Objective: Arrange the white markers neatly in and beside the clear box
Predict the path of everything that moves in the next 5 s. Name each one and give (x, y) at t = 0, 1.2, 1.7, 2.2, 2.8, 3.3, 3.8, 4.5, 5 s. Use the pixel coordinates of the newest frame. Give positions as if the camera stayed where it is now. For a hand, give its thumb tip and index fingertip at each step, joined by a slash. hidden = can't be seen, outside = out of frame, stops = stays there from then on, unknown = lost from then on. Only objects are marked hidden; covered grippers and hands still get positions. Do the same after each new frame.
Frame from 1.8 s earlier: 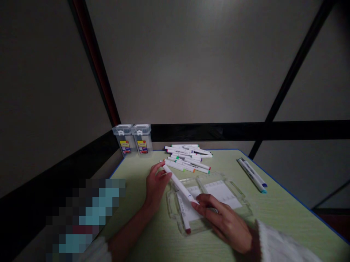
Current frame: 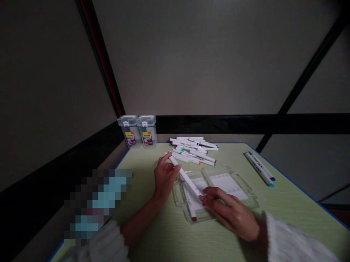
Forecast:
white marker with red caps: (188, 180) (187, 181) (187, 181) (188, 183) (187, 188) (189, 190) (190, 193) (191, 195) (192, 196)
left hand: (181, 166)/(172, 153) (181, 166)/(173, 154) (181, 166)/(173, 154) (182, 167)/(174, 156) (184, 170)/(179, 161) (185, 171)/(181, 165) (185, 174)/(184, 167) (187, 176)/(184, 168) (188, 176)/(185, 169)
right hand: (210, 204)/(202, 204) (205, 206)/(196, 195) (204, 205)/(195, 192) (204, 208)/(194, 193) (203, 213)/(191, 208) (200, 215)/(192, 212) (202, 220)/(191, 214) (201, 225)/(189, 213) (199, 226)/(190, 203)

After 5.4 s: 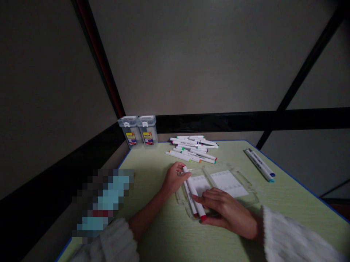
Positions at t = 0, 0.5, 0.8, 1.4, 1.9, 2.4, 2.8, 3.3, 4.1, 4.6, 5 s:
white marker with red caps: (194, 193) (194, 192) (194, 193) (194, 194) (194, 193) (193, 192) (193, 193) (194, 191) (199, 178) (202, 180) (206, 172)
left hand: (190, 174)/(186, 167) (189, 174)/(186, 167) (190, 174)/(186, 167) (189, 175)/(186, 166) (189, 174)/(186, 166) (189, 173)/(186, 166) (187, 171)/(187, 168) (185, 168)/(186, 166) (180, 164)/(182, 163) stops
right hand: (200, 224)/(190, 200) (200, 224)/(191, 200) (201, 223)/(192, 202) (202, 224)/(193, 204) (201, 223)/(191, 203) (202, 223)/(193, 203) (200, 223)/(192, 206) (199, 220)/(193, 205) (209, 189)/(200, 179) (215, 195)/(195, 181) (218, 186)/(201, 175)

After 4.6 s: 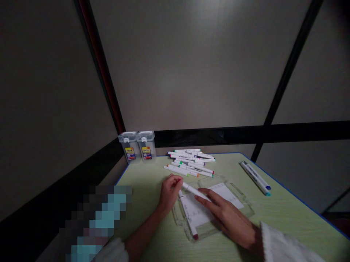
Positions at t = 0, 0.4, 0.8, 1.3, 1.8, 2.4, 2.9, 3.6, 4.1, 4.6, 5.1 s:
white marker with red caps: (200, 195) (204, 187) (233, 177) (243, 182) (246, 183) (247, 182) (249, 183) (251, 186) stops
right hand: (215, 212)/(194, 197) (217, 202)/(200, 190) (240, 189)/(226, 179) (246, 189)/(239, 189) (246, 188)/(238, 188) (247, 189)/(239, 191) (246, 187)/(236, 183) (228, 190)/(219, 186) (225, 194)/(216, 189) (225, 193)/(216, 190) (208, 217)/(192, 204)

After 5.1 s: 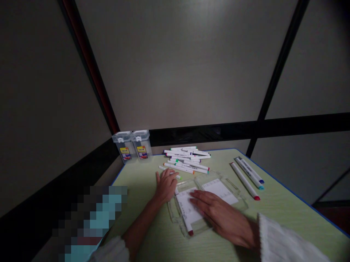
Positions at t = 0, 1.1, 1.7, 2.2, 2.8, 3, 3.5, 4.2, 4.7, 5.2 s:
white marker with lime green caps: (170, 172) (162, 178) (176, 189) (187, 199) (184, 194) (185, 195) (184, 194) (185, 197) stops
left hand: (174, 180)/(180, 174) (159, 180)/(164, 181) (175, 189)/(174, 189) (183, 196)/(181, 196) (174, 188)/(171, 185) (173, 184)/(167, 182) (172, 184)/(171, 182) (173, 183)/(171, 181) stops
right hand: (203, 213)/(188, 202) (198, 212)/(188, 203) (210, 202)/(191, 186) (206, 207)/(189, 197) (202, 205)/(190, 200) (201, 206)/(192, 203) (199, 210)/(192, 207) (197, 214)/(193, 210) (197, 215)/(193, 208) (200, 210)/(191, 202)

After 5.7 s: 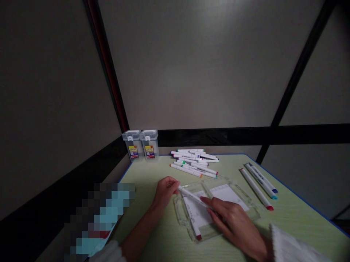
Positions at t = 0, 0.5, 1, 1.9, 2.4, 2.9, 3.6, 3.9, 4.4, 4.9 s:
white marker with lime green caps: (196, 200) (196, 202) (195, 206) (195, 207) (195, 208) (194, 210) stops
left hand: (180, 183)/(178, 185) (182, 183)/(179, 185) (182, 184)/(180, 184) (185, 184)/(186, 183) (186, 185)/(188, 184) (185, 189)/(188, 186) (179, 184)/(182, 188) (179, 185)/(183, 189) (182, 187)/(184, 190) (184, 190)/(187, 189)
right hand: (209, 211)/(199, 201) (207, 220)/(198, 208) (205, 230)/(198, 217) (206, 240)/(197, 224) (202, 241)/(195, 223) (203, 244)/(197, 228) (205, 251)/(197, 222) (204, 248)/(198, 223) (205, 248)/(197, 222) (204, 246)/(194, 216)

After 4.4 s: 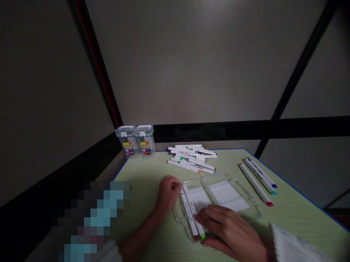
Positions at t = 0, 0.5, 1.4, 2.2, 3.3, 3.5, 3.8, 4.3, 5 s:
right hand: (203, 248)/(194, 221) (201, 247)/(191, 215) (202, 246)/(191, 214) (202, 244)/(188, 221) (191, 237)/(183, 213) (193, 192)/(188, 188) (194, 179)/(190, 177) (188, 179)/(189, 175) (188, 182)/(188, 179)

